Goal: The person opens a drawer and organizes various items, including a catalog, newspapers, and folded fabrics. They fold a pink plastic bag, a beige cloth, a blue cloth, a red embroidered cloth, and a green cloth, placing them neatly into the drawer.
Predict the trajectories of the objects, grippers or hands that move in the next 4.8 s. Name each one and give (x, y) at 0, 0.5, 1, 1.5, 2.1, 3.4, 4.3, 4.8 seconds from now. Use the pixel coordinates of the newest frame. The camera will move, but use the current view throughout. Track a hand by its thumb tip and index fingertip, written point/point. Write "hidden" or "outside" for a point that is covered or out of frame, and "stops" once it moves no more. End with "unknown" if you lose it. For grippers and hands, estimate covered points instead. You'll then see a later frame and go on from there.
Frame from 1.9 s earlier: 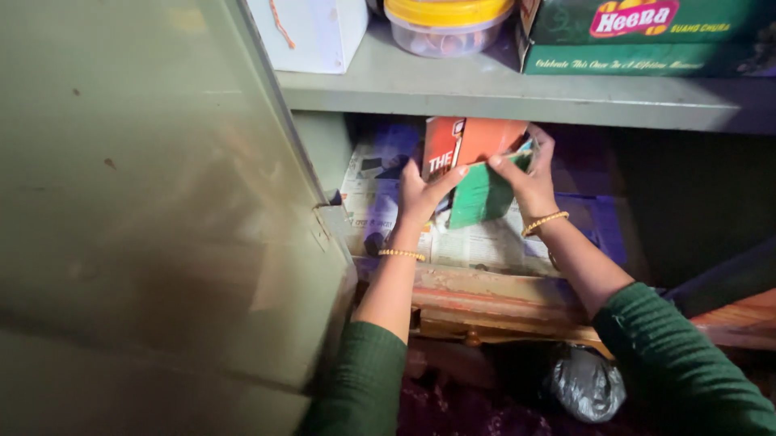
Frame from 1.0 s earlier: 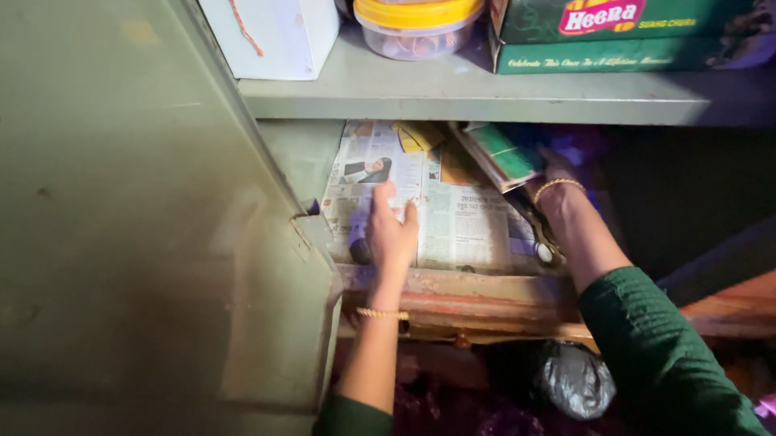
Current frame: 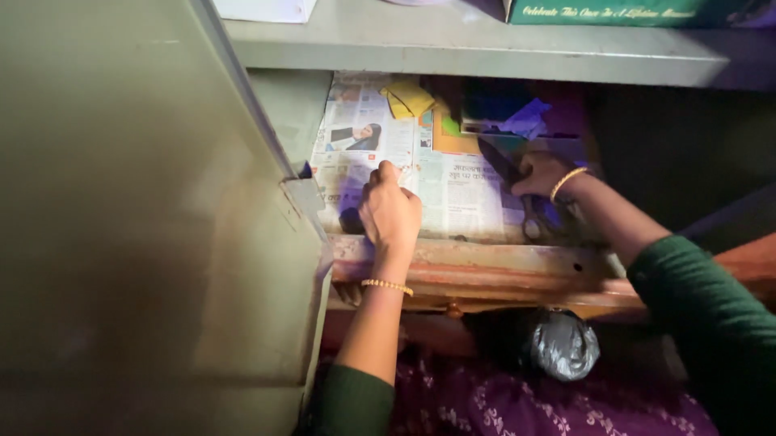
large metal scissors: (524, 194) (522, 238) (520, 235) hidden hidden (533, 234) stops
small yellow packet: (407, 99) (407, 99) (407, 99) (405, 98) (328, 207) hidden (361, 237) (361, 237)
black plastic bag bundle: (558, 344) (558, 344) (558, 344) (558, 344) (558, 344) (530, 341) (665, 196) (627, 207)
left hand: (400, 189)/(392, 175) (395, 191)/(393, 178) (401, 193)/(395, 177) (397, 183)/(388, 160) (375, 170)/(361, 150) (396, 193)/(389, 181) (540, 203)/(502, 189) (523, 219)/(521, 214)
right hand: (514, 195)/(522, 179) (515, 245)/(499, 237) (513, 230)/(514, 223) (396, 97)/(406, 68) (361, 192)/(358, 187) (522, 367)/(561, 312) (616, 207)/(666, 116) (620, 208)/(614, 133)

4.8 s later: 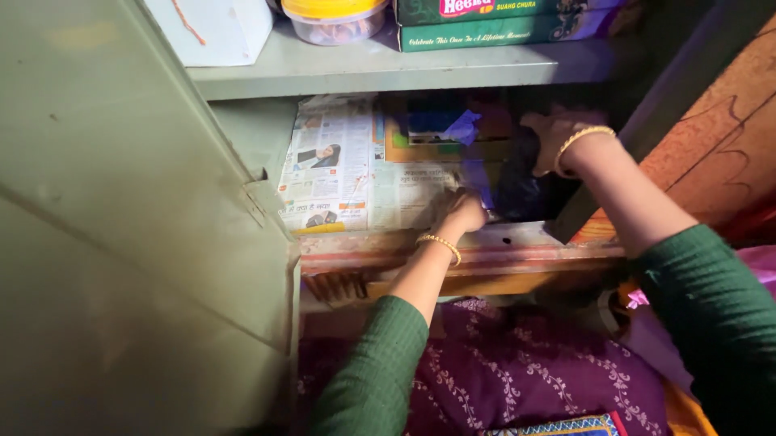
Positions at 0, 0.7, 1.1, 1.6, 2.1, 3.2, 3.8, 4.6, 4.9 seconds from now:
black plastic bag bundle: (527, 170) (534, 180) (538, 177) (561, 163) stops
pink plastic bag: (746, 272) (746, 272) (746, 272) (746, 272) (746, 272) (472, 202) (436, 232) (462, 237) (464, 240)
left hand: (479, 209)/(477, 205) (502, 212)/(494, 185) (514, 215)/(505, 198) (503, 202)/(498, 191) (685, 275)/(681, 256) (353, 181)/(349, 165) (452, 257)/(440, 260) (415, 212)/(401, 204) (383, 217)/(367, 195)
right hand: (537, 178)/(524, 120) (558, 187)/(532, 131) (562, 186)/(528, 129) (544, 161)/(544, 120) outside (514, 201)/(514, 180) (510, 250)/(505, 237) (561, 183)/(558, 179) (585, 198)/(589, 199)

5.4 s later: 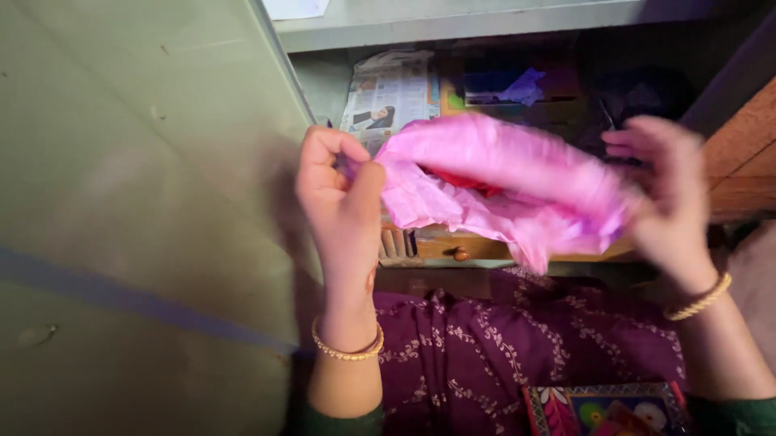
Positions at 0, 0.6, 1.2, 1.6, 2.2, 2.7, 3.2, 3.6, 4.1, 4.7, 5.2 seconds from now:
pink plastic bag: (503, 188) (515, 181) (477, 182) (473, 185) (470, 187) (459, 117) (403, 143) (404, 147) (404, 147) (406, 154) (411, 151)
left hand: (379, 167)/(361, 161) (420, 174)/(419, 134) (422, 168)/(397, 155) (483, 203)/(452, 165) (436, 172)/(413, 166) (387, 83)/(376, 51) (388, 143)/(385, 128) (404, 174)/(378, 175) (410, 106)/(402, 96) (407, 139)/(372, 128) (638, 197)/(647, 182)
right hand: (610, 180)/(634, 129) (548, 183)/(546, 174) (531, 177)/(554, 174) (485, 195)/(479, 152) (478, 150)/(502, 136) (492, 112)/(491, 91) (422, 160)/(407, 149) (442, 189)/(431, 184) (397, 151)/(397, 108) (420, 193)/(435, 139) (682, 227)/(675, 204)

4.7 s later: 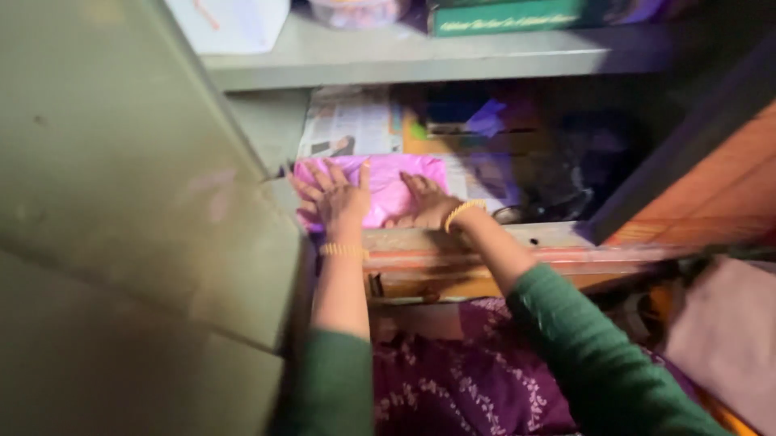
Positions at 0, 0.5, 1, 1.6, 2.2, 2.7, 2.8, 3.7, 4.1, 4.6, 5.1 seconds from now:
beige folded cloth: (721, 339) (721, 339) outside outside (750, 366) (640, 412) (647, 413) (726, 371) (635, 369) (562, 312) (576, 366)
left hand: (374, 173)/(336, 160) (615, 250)/(623, 235) (758, 332)/(736, 303) outside (563, 311)/(585, 265) (557, 342)/(546, 294) (600, 342)/(584, 300) (694, 435)/(691, 376) (517, 310)/(546, 300) (453, 242)/(467, 248) (574, 296)/(516, 232)
right hand: (390, 231)/(404, 173) (660, 285)/(651, 259) outside outside outside (695, 396)/(726, 352) (650, 398)/(672, 351) (716, 332)/(697, 300) outside/(732, 198) (682, 215)/(662, 213) (644, 232)/(636, 274)

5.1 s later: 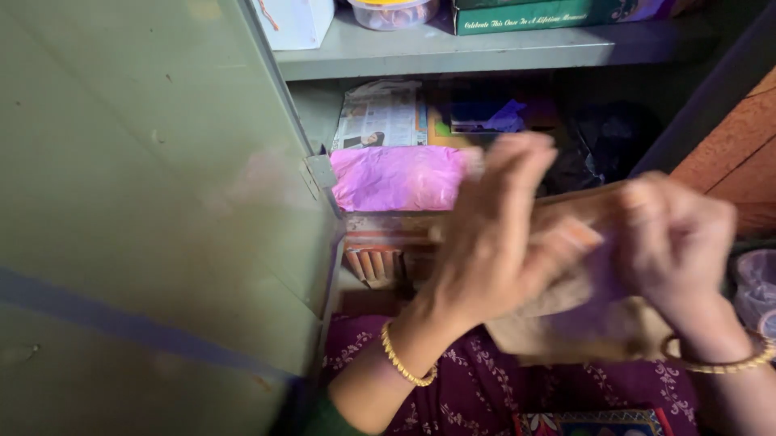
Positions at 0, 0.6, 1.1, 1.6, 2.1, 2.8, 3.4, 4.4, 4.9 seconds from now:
beige folded cloth: (576, 279) (481, 240) (472, 182) (481, 123) (495, 143) (517, 110) stops
left hand: (573, 218)/(527, 167) (405, 110)/(396, 140) (391, 134)/(361, 105) (433, 79)/(430, 68) (479, 129)/(473, 119) (527, 135)/(524, 120) outside outside outside
right hand: (641, 183)/(639, 227) (560, 257)/(535, 246) (537, 162)/(541, 138) (535, 48)/(541, 39) (497, 114)/(503, 111) (549, 148)/(555, 109) outside outside outside

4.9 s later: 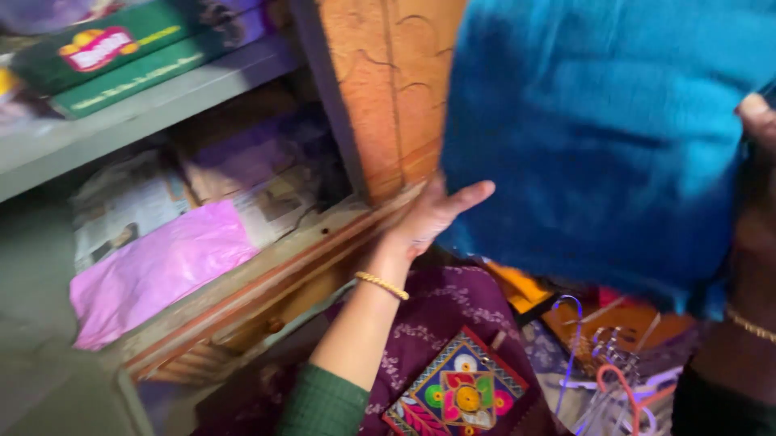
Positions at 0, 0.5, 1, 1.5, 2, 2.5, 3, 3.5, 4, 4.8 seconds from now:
blue folded cloth: (600, 145) (310, 307) (106, 213) (230, 164) (234, 152) stops
peach folded cloth: hidden hidden hidden hidden hidden hidden hidden hidden (667, 300) (695, 187)
left hand: (483, 192)/(480, 153) (268, 287)/(264, 241) (81, 271)/(121, 241) (107, 269)/(141, 246) (124, 267)/(146, 249) (198, 211)/(166, 175) (416, 187)/(385, 135) (631, 260)/(653, 220) (624, 263)/(652, 234) (567, 189)/(577, 177)
right hand: (718, 117)/(701, 94) (377, 282)/(367, 272) (195, 184)/(197, 187) (256, 160)/(254, 158) (226, 150)/(252, 162) (211, 197)/(201, 156) (461, 211)/(458, 176) (658, 264)/(683, 250) (690, 284)/(678, 292) (689, 232)/(679, 226)

